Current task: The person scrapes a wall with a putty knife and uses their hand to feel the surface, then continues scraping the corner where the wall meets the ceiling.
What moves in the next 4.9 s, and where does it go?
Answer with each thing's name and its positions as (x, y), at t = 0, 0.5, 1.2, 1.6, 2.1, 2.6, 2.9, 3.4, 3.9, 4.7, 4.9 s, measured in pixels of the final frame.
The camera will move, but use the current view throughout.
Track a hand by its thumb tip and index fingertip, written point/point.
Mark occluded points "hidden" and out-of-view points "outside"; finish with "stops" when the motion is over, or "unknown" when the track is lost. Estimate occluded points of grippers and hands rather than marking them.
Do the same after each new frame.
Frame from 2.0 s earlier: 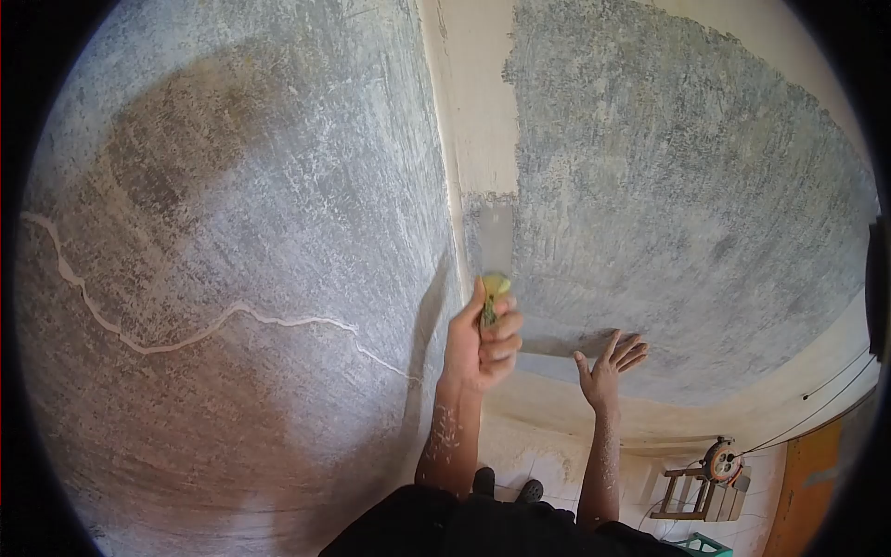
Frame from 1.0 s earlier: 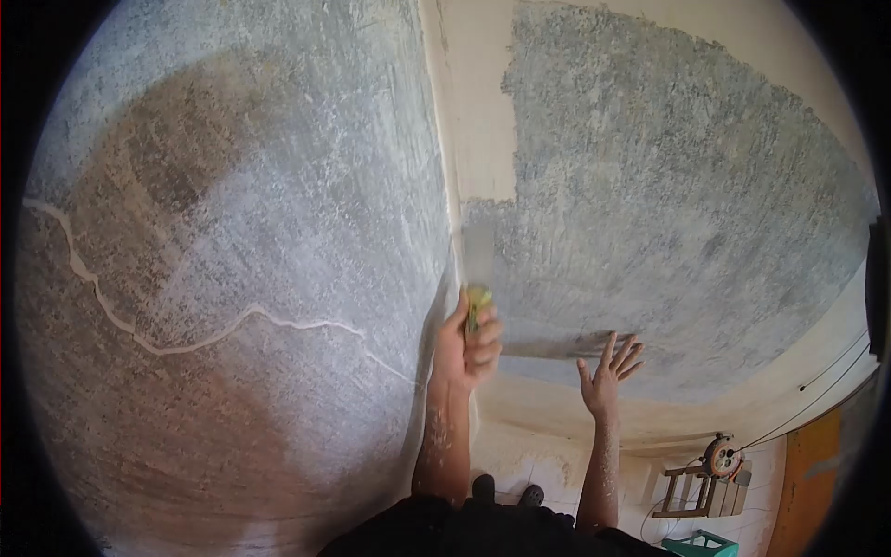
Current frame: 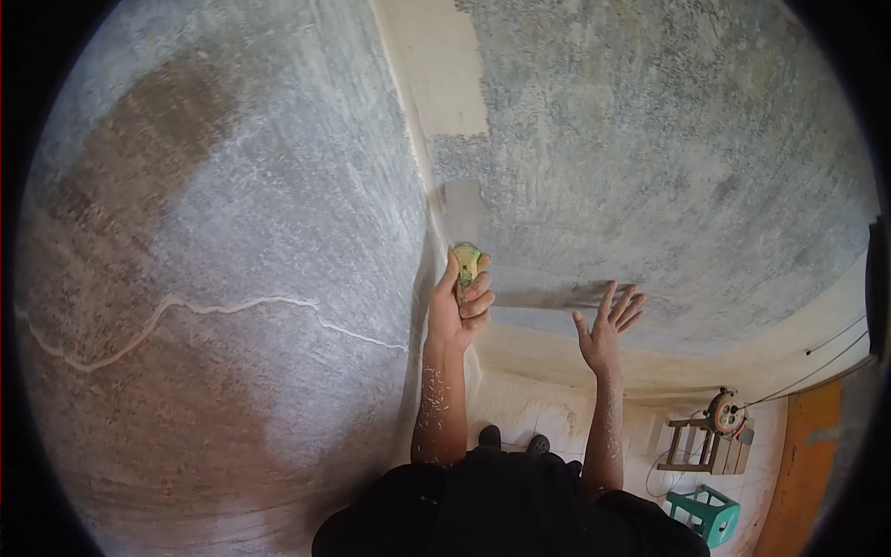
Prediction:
putty knife with yellow-green handle: (466, 246) (496, 278) (503, 282) (494, 302) (500, 267) (471, 242) (450, 230) (447, 225) (458, 215) (486, 206) (478, 187)
left hand: (450, 258)/(483, 265) (479, 278)/(508, 292) (486, 280)/(513, 298) (470, 301)/(497, 321) (445, 349)/(456, 352) (426, 433)/(421, 437) (410, 432)/(406, 433) (406, 437)/(402, 436) (409, 440)/(405, 440) stops
right hand: (576, 314)/(615, 283) (576, 314)/(613, 283) (598, 322)/(608, 300) (489, 316)/(478, 308) (485, 273)/(481, 295) (488, 247)/(460, 276) (469, 225)/(442, 268) (471, 221)/(438, 266) (486, 212)/(451, 257) (510, 197)/(478, 247) (508, 193)/(477, 242)

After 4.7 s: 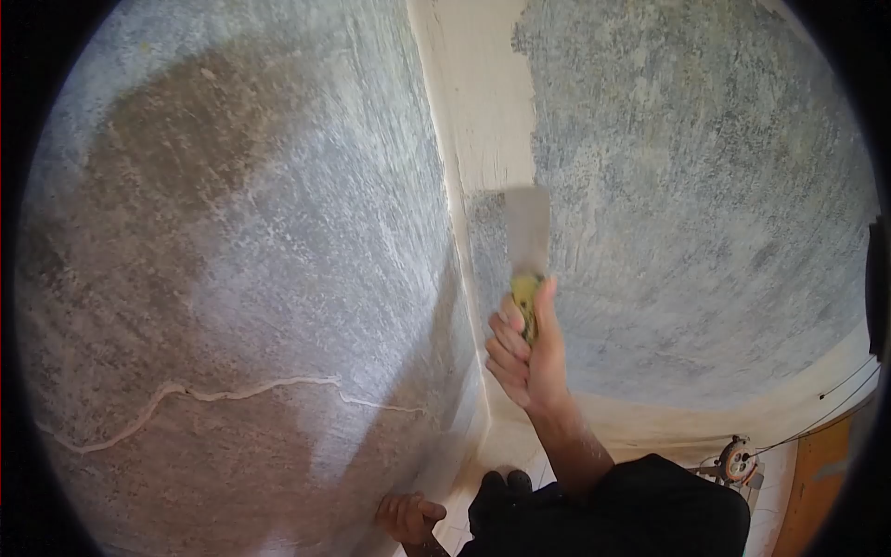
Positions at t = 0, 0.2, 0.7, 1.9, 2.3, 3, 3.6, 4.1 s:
putty knife with yellow-green handle: (528, 276) (520, 254) (518, 298) (486, 276) (479, 265) (494, 249) (482, 274) (478, 271)
right hand: (553, 266)/(517, 320) (552, 262)/(516, 315) (544, 297)/(511, 344) (512, 278)/(475, 324) (505, 266)/(467, 317) (469, 281)/(491, 310) (459, 292)/(479, 325) (443, 290)/(459, 319)

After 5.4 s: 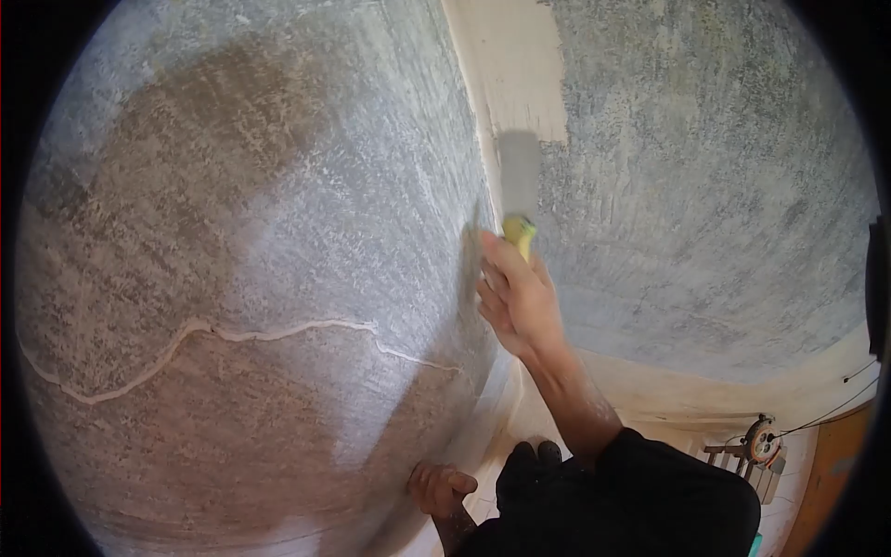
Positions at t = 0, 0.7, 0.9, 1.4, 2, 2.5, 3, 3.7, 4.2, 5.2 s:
putty knife with yellow-green handle: (519, 219) (504, 163) (511, 204) (513, 181) (513, 164) (538, 220) (520, 212) (557, 194) (580, 238) (543, 201)
right hand: (490, 235)/(506, 267) (483, 200)/(502, 236) (481, 225)/(499, 260) (472, 202)/(494, 234) (483, 192)/(505, 228) (511, 245)/(529, 275) (493, 236)/(515, 266) (530, 215)/(553, 253) (552, 254)/(571, 288) (512, 224)/(536, 259)

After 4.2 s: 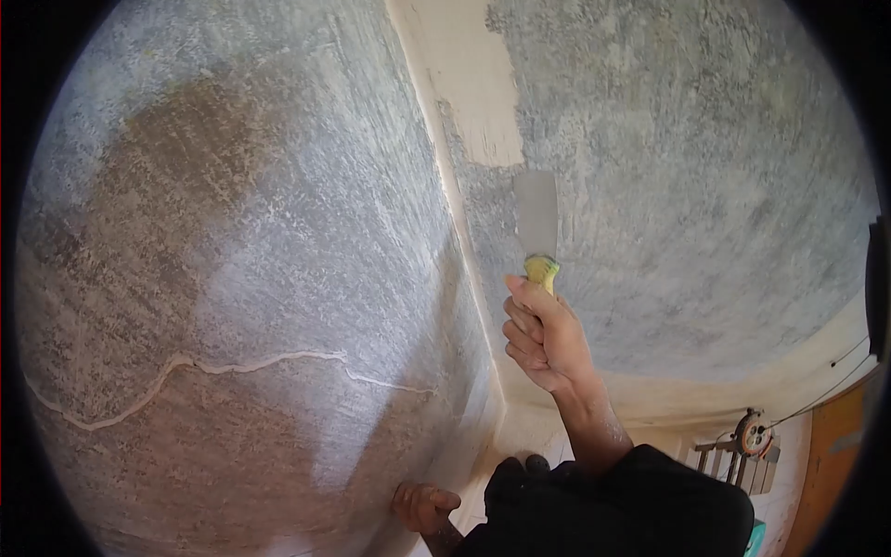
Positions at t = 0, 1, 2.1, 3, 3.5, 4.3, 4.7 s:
putty knife with yellow-green handle: (540, 259) (502, 225) (515, 257) (531, 264) (521, 255) (542, 161) (523, 250)
right hand: (513, 277)/(534, 308) (472, 250)/(497, 282) (488, 269)/(512, 301) (504, 280)/(524, 303) (494, 278)/(511, 302) (509, 191)/(531, 221) (497, 271)/(516, 299)

